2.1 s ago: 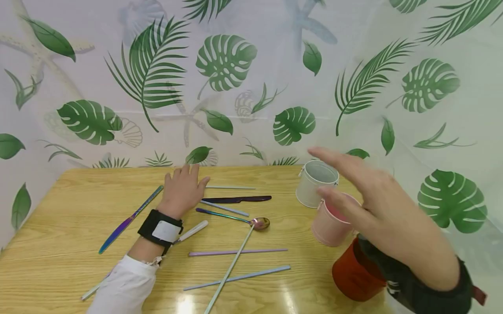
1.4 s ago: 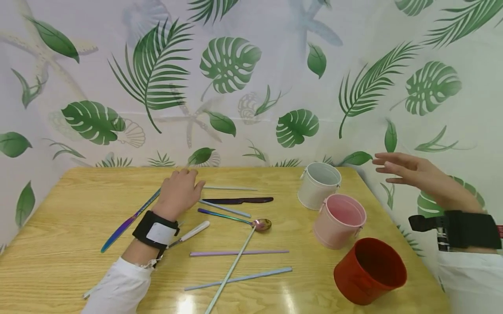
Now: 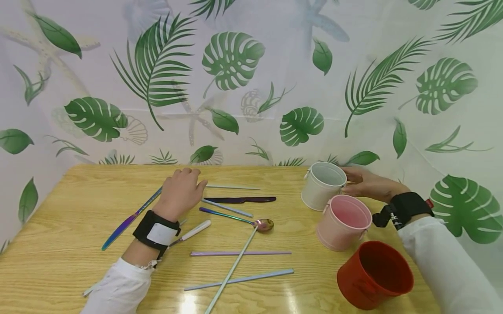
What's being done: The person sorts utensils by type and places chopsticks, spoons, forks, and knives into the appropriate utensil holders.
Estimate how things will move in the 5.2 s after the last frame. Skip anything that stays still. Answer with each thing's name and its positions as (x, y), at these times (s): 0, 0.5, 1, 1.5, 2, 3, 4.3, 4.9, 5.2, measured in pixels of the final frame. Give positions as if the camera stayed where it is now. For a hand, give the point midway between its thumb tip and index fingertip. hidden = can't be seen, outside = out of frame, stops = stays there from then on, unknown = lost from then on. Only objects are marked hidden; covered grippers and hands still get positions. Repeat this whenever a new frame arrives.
dark table knife: (240, 200) (240, 200) (240, 200) (240, 200) (240, 200) (240, 200) (240, 200) (263, 200) (265, 199)
left hand: (214, 176) (214, 177) (213, 177) (214, 177) (229, 177) (248, 193) (260, 194) stops

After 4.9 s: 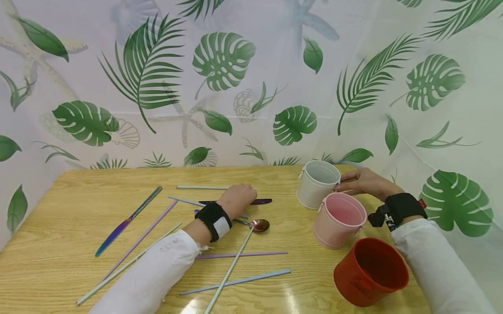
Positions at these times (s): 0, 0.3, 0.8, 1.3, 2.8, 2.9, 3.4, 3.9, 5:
dark table knife: (254, 201) (255, 200) (254, 198) (267, 185) (321, 166) (323, 164) (326, 172) (321, 178) (320, 179)
left hand: (256, 198) (255, 198) (255, 196) (268, 185) (329, 165) (329, 165) (328, 173) (326, 178) (326, 181)

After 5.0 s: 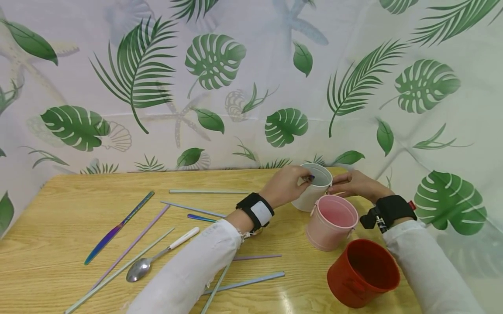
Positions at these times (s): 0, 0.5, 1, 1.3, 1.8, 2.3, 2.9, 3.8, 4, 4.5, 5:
iridescent table knife: (120, 226) (120, 226) (120, 226) (120, 226) (120, 226) (120, 226) (123, 217) (143, 197) stops
left hand: (315, 179) (304, 169) (255, 156) (217, 153) (163, 163) (153, 185) (158, 193) (154, 196) (154, 196) stops
right hand: (328, 185) (326, 180) (325, 181) (325, 181) (324, 177) (320, 172) stops

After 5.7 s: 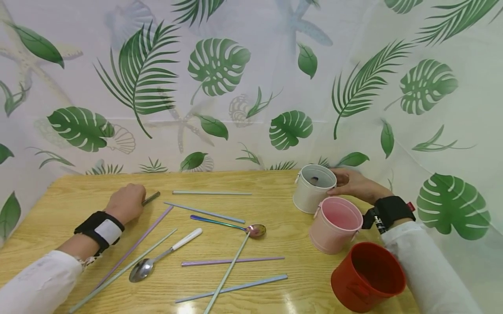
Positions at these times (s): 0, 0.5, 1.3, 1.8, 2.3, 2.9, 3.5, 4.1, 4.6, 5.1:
iridescent table knife: (145, 203) (155, 190) (230, 154) (277, 151) (302, 164) (308, 176) stops
left hand: (156, 200) (169, 189) (248, 155) (285, 148) (306, 160) (312, 174) (311, 176) (286, 172) (223, 171) (163, 170)
right hand: (324, 181) (324, 181) (325, 181) (325, 181) (326, 181) (326, 181) (326, 182) (328, 181) (328, 182) (346, 181)

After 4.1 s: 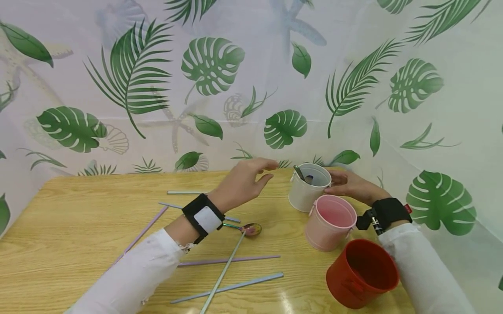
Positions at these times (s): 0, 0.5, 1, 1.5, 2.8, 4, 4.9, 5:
pale green chopstick: (202, 193) (202, 193) (202, 193) (202, 193) (202, 193) (202, 193) (202, 193) (215, 195)
left hand: (281, 171) (218, 171) (157, 170) (141, 169) (144, 172) (194, 179) (224, 186) (223, 187)
right hand: (322, 180) (323, 180) (340, 179) (355, 196) (344, 209) stops

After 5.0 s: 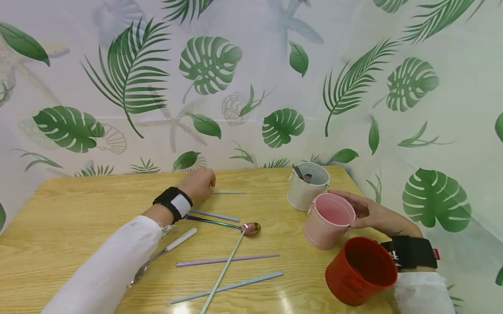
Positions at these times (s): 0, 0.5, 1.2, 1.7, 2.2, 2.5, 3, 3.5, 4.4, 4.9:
pale green chopstick: (215, 193) (216, 193) (218, 194) (223, 175) (242, 149) (268, 146) (296, 153) (327, 186) (331, 208) (331, 213)
left hand: (222, 186) (222, 189) (222, 189) (231, 176) (245, 156) (263, 158) (291, 165) (326, 191) (330, 207) (334, 210)

